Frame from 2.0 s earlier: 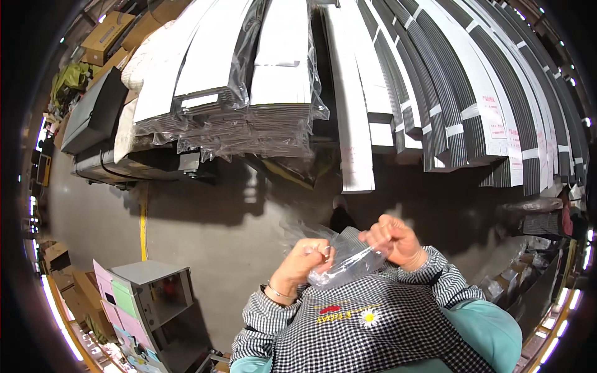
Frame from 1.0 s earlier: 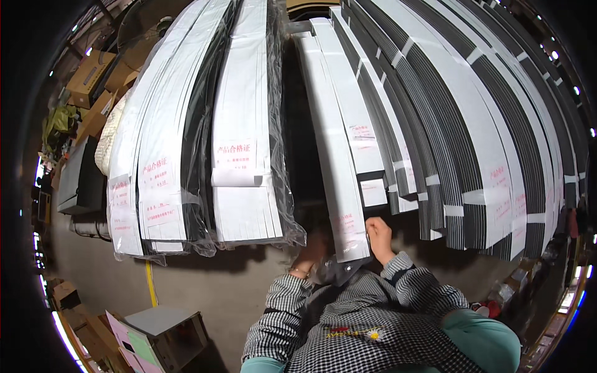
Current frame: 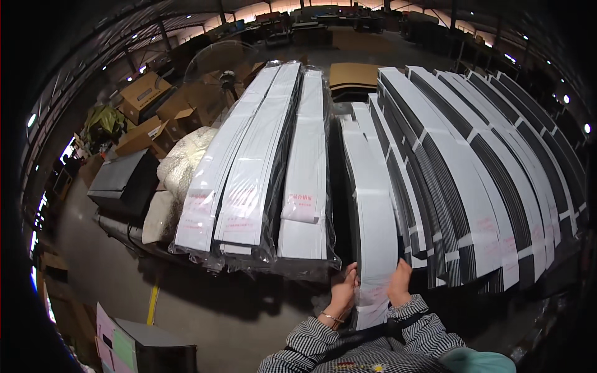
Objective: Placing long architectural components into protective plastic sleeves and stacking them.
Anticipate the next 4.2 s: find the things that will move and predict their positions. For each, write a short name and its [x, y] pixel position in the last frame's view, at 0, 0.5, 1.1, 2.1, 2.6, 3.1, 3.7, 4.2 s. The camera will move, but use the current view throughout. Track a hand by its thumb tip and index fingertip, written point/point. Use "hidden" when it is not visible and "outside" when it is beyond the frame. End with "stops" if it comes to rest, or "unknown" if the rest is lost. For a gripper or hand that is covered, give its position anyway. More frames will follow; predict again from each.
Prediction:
long white and black strip bundle: [373, 205] [389, 238] outside [326, 165] [274, 151] [280, 206] stops
clear plastic sleeve: [371, 298] [367, 330] [357, 367] [327, 183] [286, 161] [291, 158] stops
clear plastic sleeve: hidden hidden hidden [189, 318] [176, 264] [183, 244] [234, 295] [290, 335]
left hand: [353, 272]/[357, 269] [343, 323]/[345, 309] [337, 367]/[345, 358] [149, 240]/[156, 240] [192, 196]/[203, 185] [190, 210]/[196, 202] [259, 315]/[258, 310] [274, 299]/[272, 292]
right hand: [404, 263]/[397, 261] [385, 309]/[384, 303] [406, 341]/[413, 328] [344, 86]/[336, 100] [304, 104]/[301, 119] [347, 111]/[346, 119] [354, 246]/[360, 234] [357, 256]/[361, 237]

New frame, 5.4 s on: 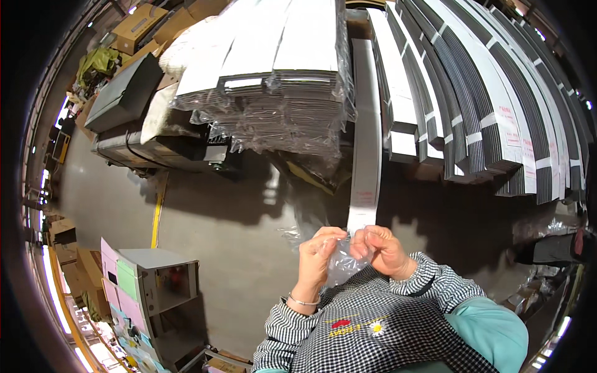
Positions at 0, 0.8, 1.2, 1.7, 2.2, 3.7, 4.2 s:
long white and black strip bundle: [366, 131] [366, 131] [366, 131] [366, 131] [359, 121] [370, 205] [365, 216]
clear plastic sleeve: [338, 259] [332, 228] [345, 235] [341, 209] [342, 212] [350, 220] [351, 224]
left hand: [340, 242]/[346, 244] [337, 239]/[337, 239] [350, 224]/[351, 224] [347, 195]/[346, 193] [351, 196]/[352, 191] [343, 202]/[345, 184] [256, 212]/[246, 128]
right hand: [371, 236]/[369, 249] [380, 241]/[376, 238] [389, 223]/[387, 223] [385, 200]/[385, 198] [390, 185]/[389, 187] [390, 192]/[390, 190] [349, 240]/[356, 214]

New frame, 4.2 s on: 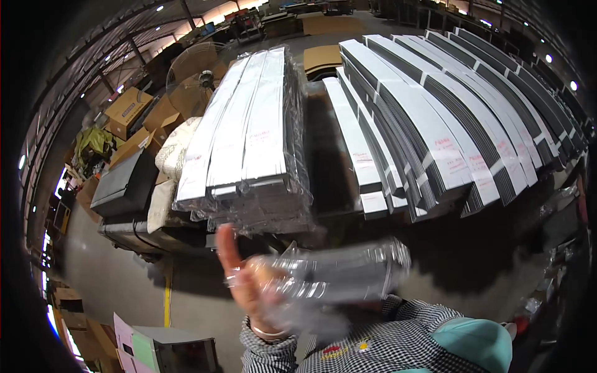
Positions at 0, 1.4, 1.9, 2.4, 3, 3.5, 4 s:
long white and black strip bundle: [350, 275] [320, 158] stops
long white and black strip bundle: [352, 131] [349, 129] [368, 169] [370, 189] [370, 189] [370, 189] [366, 178]
clear plastic sleeve: [331, 284] [320, 166] stops
clear plastic sleeve: hidden [334, 276] [350, 293] [388, 299] [374, 292] [375, 285] [375, 259]
left hand: [236, 281]/[225, 239] [322, 275]/[323, 266] [326, 276]/[322, 264] [375, 292]/[375, 290] [367, 290]/[366, 289] [371, 270]/[370, 269] [365, 236]/[365, 233]
right hand: [342, 298]/[344, 275] [355, 182]/[368, 165] [375, 263]/[377, 244] [399, 285]/[399, 289] [406, 285]/[404, 283] [403, 259]/[402, 257] [398, 235]/[396, 234]

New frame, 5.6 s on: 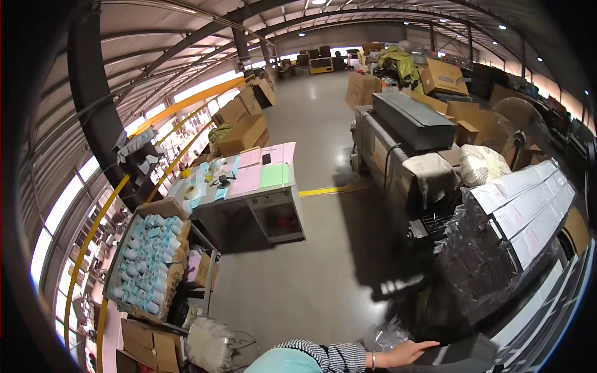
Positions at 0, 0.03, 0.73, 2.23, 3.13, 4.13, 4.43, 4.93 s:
long white and black strip bundle: [457, 354] [450, 355] [430, 354] [516, 290] [502, 296] stops
long white and black strip bundle: hidden hidden hidden [536, 301] [521, 322] [476, 344] stops
clear plastic sleeve: [410, 343] [403, 344] [422, 350] [508, 295] [497, 298] stops
clear plastic sleeve: hidden hidden hidden hidden [441, 343] [418, 372] outside outside
left hand: [420, 351]/[434, 340] [417, 350]/[431, 339] [414, 353]/[410, 345] [433, 335]/[432, 332] [454, 327]/[465, 319] [425, 363]/[413, 370] [390, 367]/[388, 364] [415, 367]/[418, 368]
right hand: [445, 364]/[448, 359] [443, 364]/[446, 359] [449, 358]/[457, 352] [517, 292]/[521, 291] [482, 360]/[478, 358] outside outside outside

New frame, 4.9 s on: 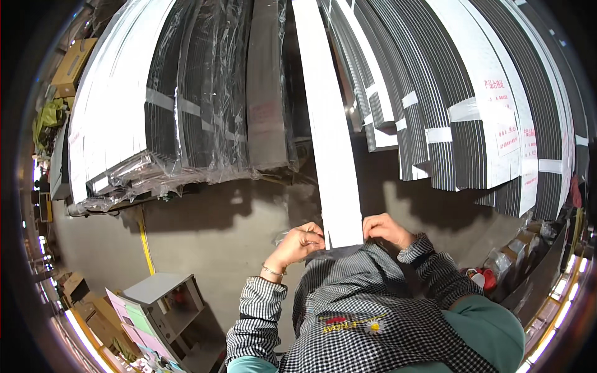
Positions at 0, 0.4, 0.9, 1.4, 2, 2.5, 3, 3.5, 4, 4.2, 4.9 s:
long white and black strip bundle: [331, 126] [331, 126] [331, 126] [331, 126] [335, 130] [334, 119] [307, 64] [312, 234] [349, 216] [355, 165] [264, 50]
clear plastic sleeve: [340, 252] [331, 245] [337, 229] [340, 202] [351, 222] [345, 215] [326, 228] [308, 262] [327, 293] [313, 247] [263, 65]
left hand: [322, 247]/[326, 244] [320, 255]/[324, 250] [321, 216]/[319, 211] [321, 175]/[319, 170] [326, 187]/[327, 188] [324, 181]/[327, 178] [309, 230]/[307, 217] [278, 253]/[275, 232] outside outside [278, 204]/[273, 202]
right hand: [371, 234]/[367, 238] [366, 231]/[364, 232] [359, 208]/[358, 206] [361, 173]/[361, 169] [368, 181]/[367, 179] [360, 166]/[358, 163] [354, 213]/[351, 210] [342, 220]/[336, 211] [323, 258]/[317, 239] [308, 257]/[307, 227] [268, 42]/[270, 40]

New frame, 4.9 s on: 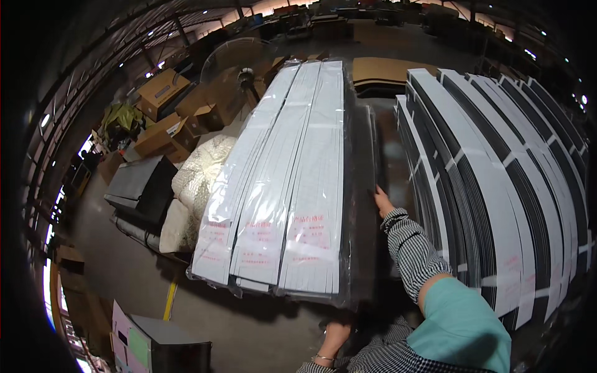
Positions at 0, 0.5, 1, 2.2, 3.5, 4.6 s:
long white and black strip bundle: [508, 177] [508, 177] [508, 177] [508, 177] [508, 177] [468, 218]
clear plastic sleeve: [362, 210] [361, 197] stops
clear plastic sleeve: hidden [367, 352] outside hidden outside [455, 366]
left hand: [352, 320]/[347, 318] [364, 332]/[368, 318] outside unknown
right hand: [367, 189]/[367, 185] [401, 271]/[405, 260] [540, 280]/[555, 257] unknown

